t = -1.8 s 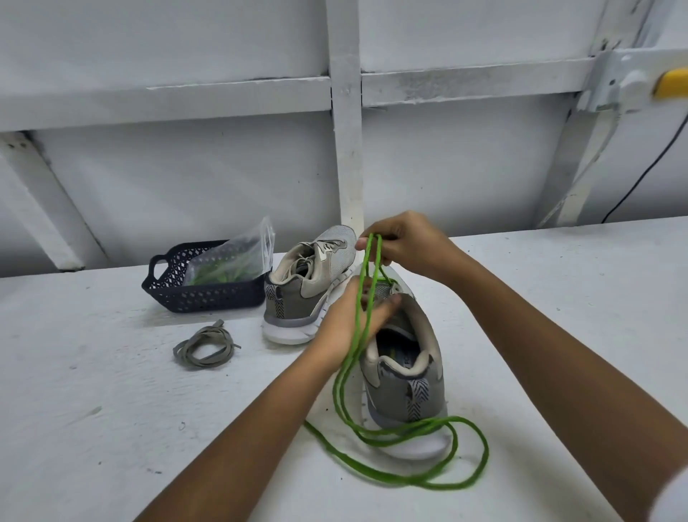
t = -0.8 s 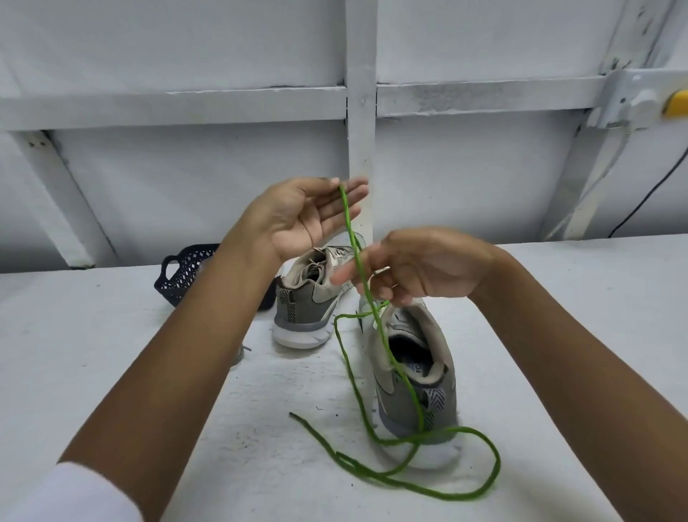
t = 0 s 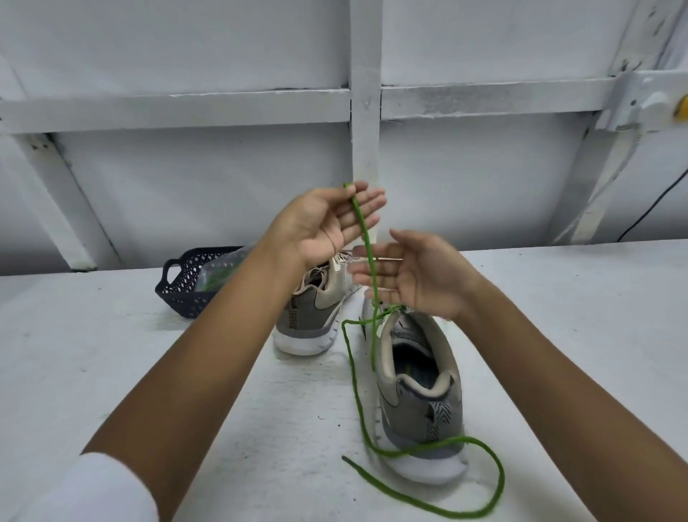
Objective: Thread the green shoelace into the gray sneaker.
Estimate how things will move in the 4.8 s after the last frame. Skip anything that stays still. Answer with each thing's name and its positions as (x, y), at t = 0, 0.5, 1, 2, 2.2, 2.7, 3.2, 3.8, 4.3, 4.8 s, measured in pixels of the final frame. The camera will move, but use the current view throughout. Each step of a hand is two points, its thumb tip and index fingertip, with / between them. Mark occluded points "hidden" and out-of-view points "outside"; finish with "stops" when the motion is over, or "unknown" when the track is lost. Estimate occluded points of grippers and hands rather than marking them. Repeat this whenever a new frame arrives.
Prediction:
green shoelace: (372, 334) (367, 321) (355, 324) (370, 341) (370, 341) (367, 341) (367, 328) (356, 333) (363, 328) (359, 373)
left hand: (358, 194)/(374, 188) (348, 180)/(360, 184) (400, 293)/(402, 297) (407, 306)/(412, 307) (410, 307)/(411, 306) (395, 302)/(399, 305) (315, 236)/(307, 242) (396, 297)/(388, 298) (376, 287)/(368, 285) (387, 285)/(372, 305)
right hand: (383, 234)/(354, 256) (412, 275)/(397, 287) (421, 291)/(416, 291) (420, 300)/(422, 298) (417, 303)/(422, 302) (424, 300)/(421, 301) (443, 293)/(435, 293) (439, 291)/(435, 294) (441, 296)/(437, 300) (428, 284)/(445, 307)

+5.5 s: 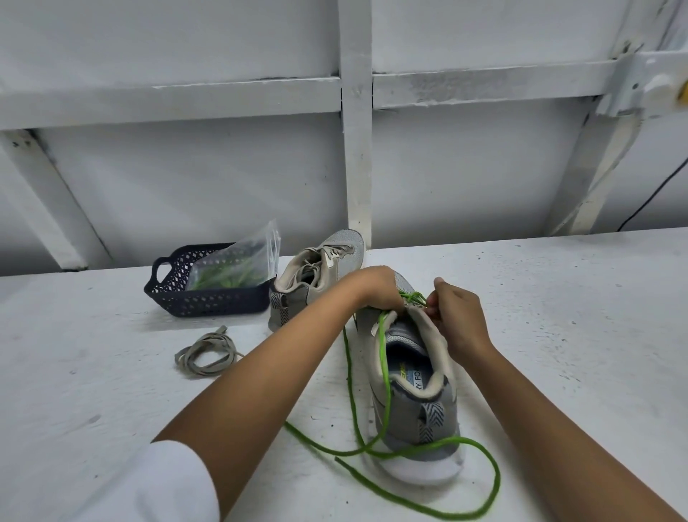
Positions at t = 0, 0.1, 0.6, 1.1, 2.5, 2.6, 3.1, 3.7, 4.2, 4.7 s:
green shoelace: (350, 377) (351, 377) (348, 397) (350, 385) (352, 379) stops
left hand: (399, 307)/(392, 308) (397, 308)/(395, 312) (365, 327)/(370, 327) (391, 297)/(381, 304) (427, 314)/(400, 325) (414, 312)/(399, 312) (406, 301)/(399, 300) (415, 310)/(394, 314) (431, 305)/(398, 303) (381, 302)/(378, 303)
right hand: (438, 279)/(432, 303) (437, 279)/(429, 302) (432, 293)/(422, 305) (430, 297)/(414, 300) (423, 292)/(424, 287) (430, 291)/(428, 288) (430, 296)/(424, 289) (420, 308)/(407, 300) stops

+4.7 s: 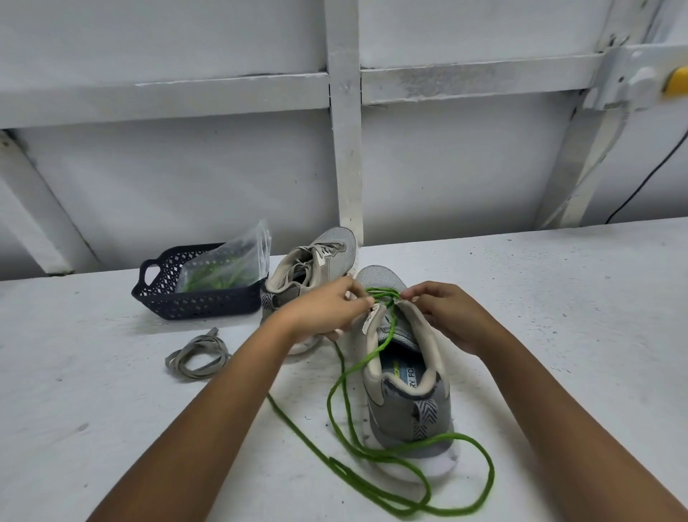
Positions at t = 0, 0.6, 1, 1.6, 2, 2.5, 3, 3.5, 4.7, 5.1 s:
green shoelace: (346, 373) (355, 365) (371, 334) (348, 361) (359, 371) stops
left hand: (373, 299)/(370, 301) (343, 174)/(372, 183) (347, 223)/(367, 226) (325, 180)/(331, 180) (360, 254)/(374, 268) (352, 287)/(350, 286) (357, 288)/(353, 286) (356, 287)/(358, 289) (358, 288)/(359, 288) (364, 295)/(366, 305)
right hand: (414, 302)/(400, 299) (338, 262)/(330, 292) (377, 169)/(371, 187) (344, 255)/(328, 293) (376, 209)/(373, 220) (374, 270)/(384, 291) (380, 295)/(372, 299) (376, 295)/(367, 299) (373, 298)/(372, 304) (382, 301)/(368, 301)

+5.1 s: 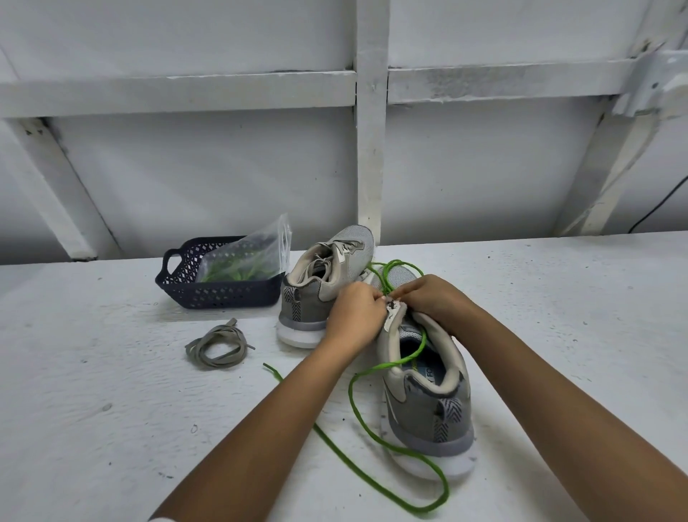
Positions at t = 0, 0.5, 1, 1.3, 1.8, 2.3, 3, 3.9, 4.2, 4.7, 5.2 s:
green shoelace: (375, 368) (406, 359) (408, 362) (409, 362) (409, 361) (408, 360) (411, 365) (416, 361) (415, 362) (413, 362) (403, 365)
left hand: (383, 293)/(384, 303) (401, 316)/(387, 287) (376, 321)/(378, 291) (378, 322)/(382, 292) (382, 319)/(390, 293) (382, 321)/(395, 298) (384, 319)/(392, 295) (379, 320)/(385, 290) (382, 322)/(392, 296) (446, 287)/(439, 291) (337, 191)/(349, 194)
right hand: (400, 299)/(386, 300) (399, 297)/(400, 296) (432, 267)/(439, 275) (440, 275)/(443, 298) (409, 285)/(410, 295) (393, 293)/(404, 304) (438, 356)/(447, 357) (408, 317)/(412, 329) (403, 331)/(415, 341) (402, 200)/(372, 208) (401, 247)/(387, 268)

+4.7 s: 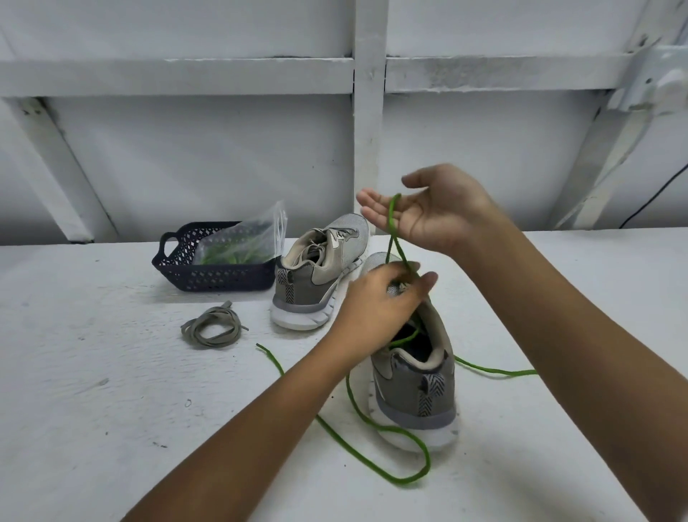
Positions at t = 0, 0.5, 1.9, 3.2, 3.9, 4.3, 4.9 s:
green shoelace: (400, 342) (390, 345) (383, 350) (381, 350) (380, 351) (379, 349) (386, 343)
left hand: (433, 271)/(427, 276) (331, 177)/(342, 179) (412, 277)/(392, 288) (396, 300)/(409, 298) (365, 263)/(372, 269) (341, 261)/(347, 266) (342, 263)/(342, 269)
right hand: (394, 186)/(364, 193) (392, 233)/(377, 252) (427, 264)/(420, 263) (406, 289)/(407, 295) (434, 277)/(426, 282) (431, 283)/(424, 290) (437, 283)/(424, 290)

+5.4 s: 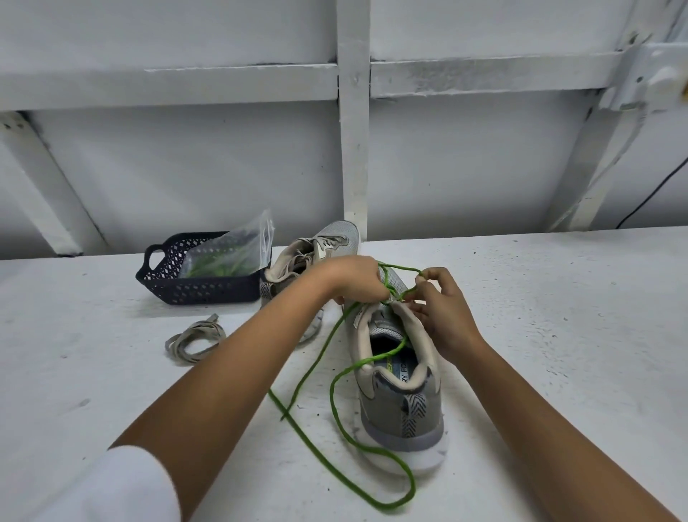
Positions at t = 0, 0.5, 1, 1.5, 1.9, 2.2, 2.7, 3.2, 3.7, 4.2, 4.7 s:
green shoelace: (363, 362) (359, 365) (356, 366) (356, 366) (338, 378) (336, 380) (340, 375) (338, 379) (337, 379) (360, 388) (352, 375)
left hand: (381, 290)/(371, 302) (374, 286)/(374, 289) (365, 285)/(356, 309) (381, 293)/(380, 300) (369, 319)/(373, 322) (386, 293)/(382, 301) (382, 293)/(384, 298) (395, 305)/(390, 311) (382, 295)/(387, 306) (385, 349)/(384, 353) (337, 205)/(359, 212)
right hand: (418, 278)/(416, 280) (410, 291)/(409, 296) (404, 286)/(400, 293) (406, 286)/(397, 292) (407, 287)/(398, 288) (406, 290)/(398, 291) (409, 288)/(400, 286) (410, 291)/(403, 285) (382, 316)/(368, 298) (416, 306)/(415, 312) (362, 270)/(361, 306)

